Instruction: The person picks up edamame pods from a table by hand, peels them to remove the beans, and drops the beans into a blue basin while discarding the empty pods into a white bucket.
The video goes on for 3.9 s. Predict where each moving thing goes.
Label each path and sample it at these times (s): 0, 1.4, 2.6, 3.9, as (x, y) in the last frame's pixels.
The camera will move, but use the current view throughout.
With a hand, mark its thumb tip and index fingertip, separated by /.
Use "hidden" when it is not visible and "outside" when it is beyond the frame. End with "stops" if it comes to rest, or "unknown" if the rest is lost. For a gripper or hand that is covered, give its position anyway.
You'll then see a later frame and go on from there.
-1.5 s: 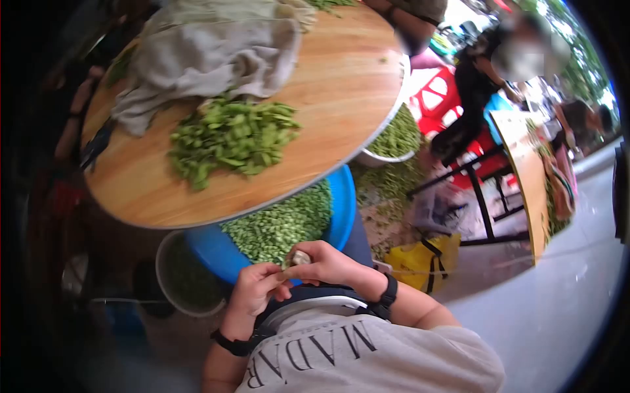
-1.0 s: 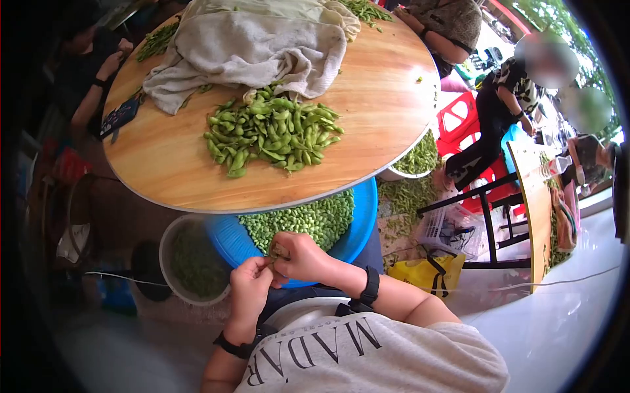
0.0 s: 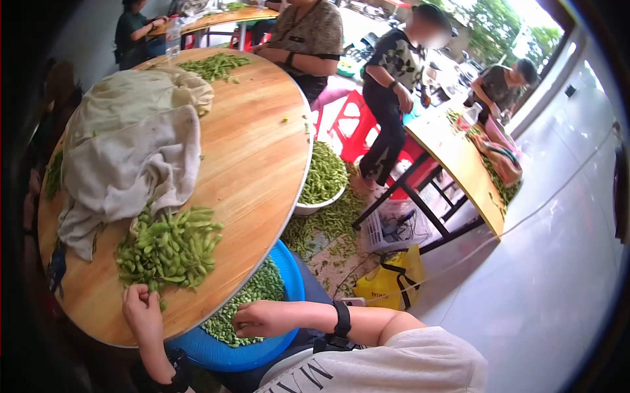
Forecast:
green edamame pod: (144, 292) (225, 337) (202, 369) hidden
left hand: (151, 294)/(145, 292) (226, 343)/(222, 336) (205, 372)/(198, 366) (220, 346)/(218, 343)
right hand: (241, 334)/(241, 329) (223, 332)/(232, 344) (249, 338)/(243, 333) (217, 333)/(231, 343)

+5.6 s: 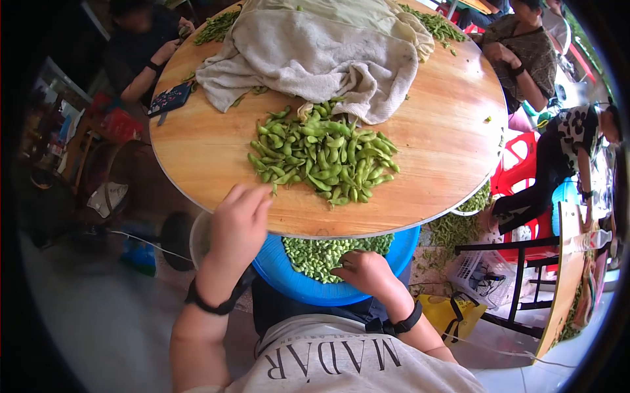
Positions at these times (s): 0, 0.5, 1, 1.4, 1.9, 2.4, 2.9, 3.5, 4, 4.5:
small green edamame pod: (274, 188) (347, 224) (347, 224) (347, 224) (347, 224) (347, 224) (347, 224) (347, 224) (347, 224) hidden
green edamame pod: hidden (277, 172) (316, 256) (321, 269) (320, 273) (319, 278) (319, 278) (336, 286) hidden hidden
left hand: (268, 202)/(268, 191) (274, 174)/(274, 164) (316, 264)/(318, 252) (315, 275)/(315, 267) (315, 275)/(319, 275) (314, 273)/(313, 277) (315, 277)/(312, 268) (331, 281)/(337, 277) (232, 264)/(231, 248) (275, 186)/(263, 182)
right hand: (335, 274)/(349, 270) (346, 269)/(347, 261) (326, 249)/(316, 262) (328, 263)/(321, 279) (323, 275)/(322, 285) (328, 281)/(335, 272) (327, 283)/(332, 273) (337, 278)/(344, 286) (355, 278)/(359, 261) (259, 304)/(261, 291)

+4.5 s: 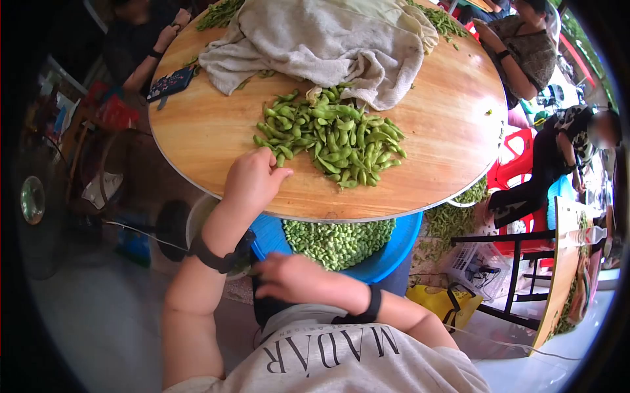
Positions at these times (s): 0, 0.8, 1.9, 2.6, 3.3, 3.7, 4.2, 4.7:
green edamame pod: (279, 161) (313, 255) (334, 253) (328, 264) (339, 248) (343, 253) (343, 255) (340, 243)
left hand: (282, 168)/(270, 164) (307, 269)/(304, 260) (332, 260)/(331, 258) (327, 255)/(331, 261) (333, 250)/(337, 252) (339, 257)/(343, 252) (337, 261)/(338, 257) (332, 252)/(334, 249)
right hand: (265, 291)/(267, 278) (329, 241)/(319, 264) (337, 253)/(342, 261) (332, 266)/(335, 252) (348, 250)/(347, 236) (351, 249)/(346, 241) (350, 252)/(345, 249) (346, 251)/(344, 256)

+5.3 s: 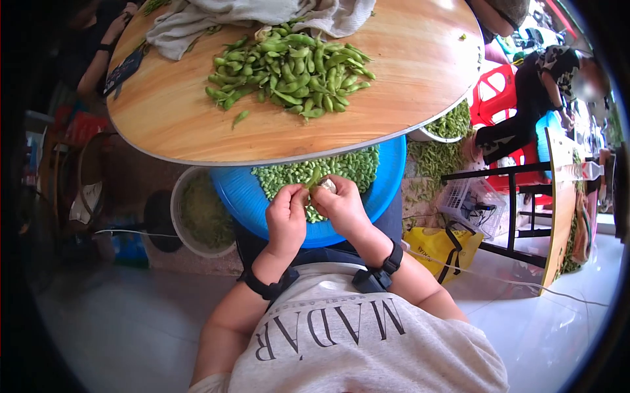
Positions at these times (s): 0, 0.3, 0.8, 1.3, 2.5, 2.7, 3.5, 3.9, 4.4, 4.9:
green edamame pod: (313, 180) (302, 188) (283, 200) hidden hidden hidden hidden hidden hidden hidden
green edamame pod: hidden hidden hidden (226, 99) (293, 192) (295, 193) (299, 198) (305, 197) (309, 201) (300, 207)
left hand: (302, 189)/(305, 189) (290, 187)/(296, 192) (277, 194)/(279, 204) (193, 128)/(186, 134) (290, 204)/(291, 192) (291, 201)/(288, 189) (291, 186)/(299, 192) (304, 202)/(300, 186) (312, 200)/(303, 191) (289, 212)/(291, 201)
right hand: (314, 191)/(313, 195) (314, 191)/(319, 190) (286, 206)/(288, 198) (326, 181)/(319, 169) (307, 177)/(303, 203) (301, 180)/(299, 205) (309, 188)/(310, 200) (315, 192)/(317, 185) (313, 203)/(319, 199) (312, 206)/(303, 196)

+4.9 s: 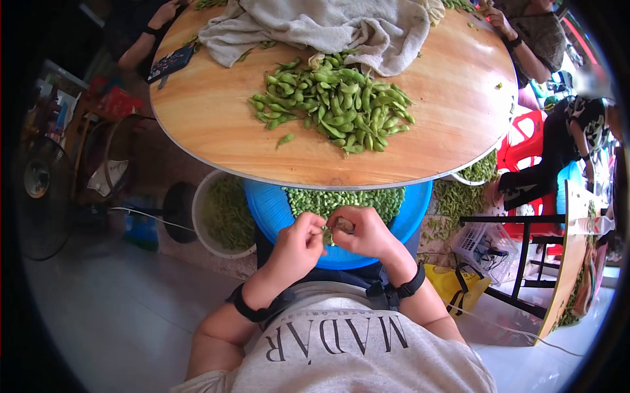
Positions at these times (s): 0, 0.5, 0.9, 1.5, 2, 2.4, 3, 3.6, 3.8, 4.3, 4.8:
short green edamame pod: (285, 140) (285, 140) (325, 201) (327, 231) (323, 232) (324, 240) hidden hidden hidden hidden hidden
long green edamame pod: hidden hidden hidden hidden hidden hidden (383, 127) (390, 133) (388, 139) (370, 170) (339, 214)
left hand: (316, 234)/(319, 225) (271, 152)/(265, 141) (324, 196)/(327, 194) (321, 234)/(320, 232) (318, 231)/(319, 230) (324, 231)/(326, 232) (259, 218)/(255, 203) (382, 144)/(389, 147) (379, 136)/(379, 137) (363, 175)/(367, 167) (337, 221)/(334, 213)
right hand: (338, 232)/(332, 223) (352, 210)/(350, 200) (355, 198)/(340, 221) (334, 221)/(333, 242) (325, 232)/(329, 238) (330, 244)/(335, 234) (383, 144)/(397, 145) (404, 158)/(406, 159) (391, 162)/(394, 162) (384, 158)/(372, 181) (354, 198)/(345, 224)

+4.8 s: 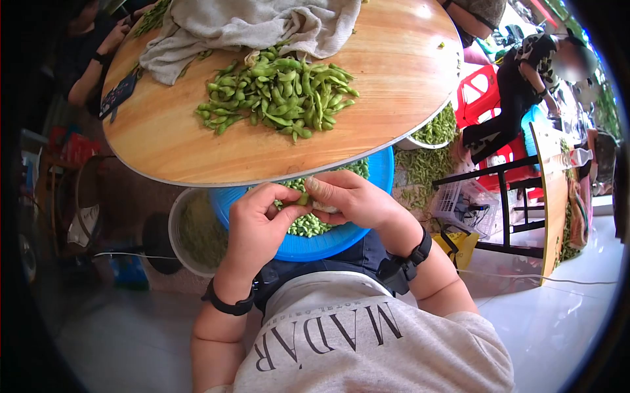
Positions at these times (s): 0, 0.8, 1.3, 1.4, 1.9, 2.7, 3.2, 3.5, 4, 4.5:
long green edamame pod: (300, 198) (302, 213) (303, 209) (302, 208) (303, 212) (294, 222) hidden hidden hidden hidden
green edamame pod: hidden hidden hidden hidden hidden hidden (320, 108) (327, 121) (322, 183) (312, 199)
left hand: (300, 206)/(295, 200) (295, 215)/(294, 210) (300, 214)/(300, 208) (297, 209)/(298, 205) (301, 215)/(303, 211) (293, 216)/(296, 218) (224, 222)/(215, 211) (308, 160)/(316, 152) (318, 196)/(317, 182) (311, 208)/(309, 200)
right hand: (309, 179)/(309, 207) (301, 199)/(308, 220) (304, 201)/(312, 217) (304, 199)/(313, 217) (306, 205)/(315, 218) (301, 222)/(303, 213) (324, 124)/(337, 120) (345, 132)/(345, 139) (332, 173)/(324, 194) (314, 188)/(311, 205)

